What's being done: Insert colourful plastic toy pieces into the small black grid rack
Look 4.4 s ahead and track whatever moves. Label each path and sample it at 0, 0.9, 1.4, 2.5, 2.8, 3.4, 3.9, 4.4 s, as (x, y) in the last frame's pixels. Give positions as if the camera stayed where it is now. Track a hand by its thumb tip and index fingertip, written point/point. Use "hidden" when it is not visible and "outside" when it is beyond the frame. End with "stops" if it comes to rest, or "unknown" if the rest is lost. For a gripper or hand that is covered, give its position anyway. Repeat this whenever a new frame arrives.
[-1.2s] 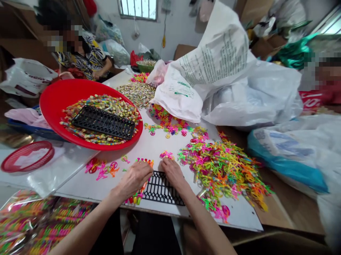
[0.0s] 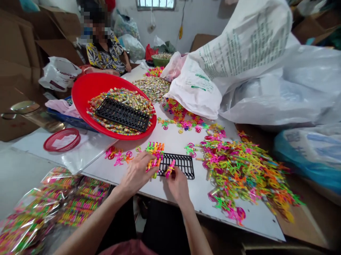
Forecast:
pink and orange plastic toy pieces: (170, 169) (161, 165) hidden hidden hidden hidden hidden hidden
green and pink plastic toy pieces: (190, 149) (190, 149) (189, 143) (168, 155) hidden hidden hidden hidden
green and magenta plastic toy pieces: hidden hidden hidden hidden hidden (177, 145) (166, 168) (164, 162)
left hand: (160, 166)/(160, 159) (163, 177)/(166, 177) (163, 165)/(166, 159) (168, 159)/(169, 160) (169, 160)/(170, 162) (166, 158)/(167, 161) (162, 165)/(166, 164) (164, 173)/(168, 173)
right hand: (168, 171)/(167, 170) (165, 175)/(161, 174) (191, 150)/(189, 149) (168, 162)/(166, 161) (194, 144)/(190, 143) (178, 150)/(179, 151) (165, 168)/(163, 169) (165, 174)/(160, 172)

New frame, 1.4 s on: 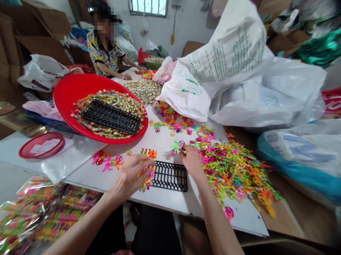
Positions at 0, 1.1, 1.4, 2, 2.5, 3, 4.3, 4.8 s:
green and pink plastic toy pieces: (178, 147) (157, 161) hidden hidden hidden hidden hidden hidden
green and magenta plastic toy pieces: hidden hidden hidden (167, 149) (156, 174) (154, 167) hidden hidden
pink and lime plastic toy pieces: hidden hidden hidden hidden hidden hidden (166, 164) (156, 170)
left hand: (152, 171)/(155, 165) (158, 164)/(159, 166) (159, 166)/(160, 167) (156, 163)/(157, 166) (151, 171)/(156, 170) (154, 179)/(158, 178) (156, 162)/(160, 162) (160, 164)/(162, 163)
right hand: (181, 154)/(180, 153) (159, 167)/(157, 167) (184, 147)/(180, 146) (169, 154)/(170, 155) (155, 174)/(154, 174) (155, 179)/(150, 178) (165, 167)/(165, 166) (158, 169)/(156, 165)

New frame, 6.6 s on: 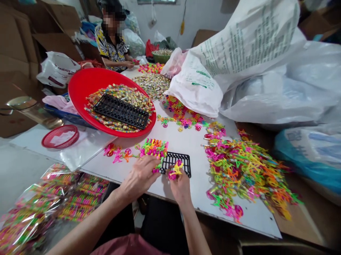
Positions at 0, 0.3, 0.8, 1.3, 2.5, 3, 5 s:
yellow and magenta plastic toy pieces: (176, 170) (167, 170) (165, 162) hidden hidden hidden hidden
orange, yellow and pink plastic toy pieces: hidden hidden hidden (188, 145) (168, 158) (175, 163) (176, 161)
left hand: (160, 172)/(162, 163) (167, 176)/(169, 167) (162, 180)/(167, 180) (166, 157)/(167, 159) (164, 158)/(165, 157) (174, 168)/(178, 147) (165, 159)/(169, 160)
right hand: (169, 170)/(167, 168) (167, 173)/(162, 168) (200, 150)/(195, 147) (192, 156)/(189, 154) (166, 161)/(165, 159) (171, 172)/(168, 173) (170, 162)/(171, 162)

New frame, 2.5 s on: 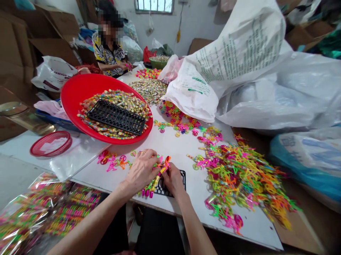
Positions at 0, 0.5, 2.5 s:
orange, yellow and pink plastic toy pieces: (165, 165) (172, 171) (173, 169)
left hand: (161, 166)/(161, 165) (170, 178)/(175, 155) (161, 168)/(166, 168)
right hand: (163, 169)/(162, 166) (167, 181)/(164, 183) (167, 170)/(168, 170)

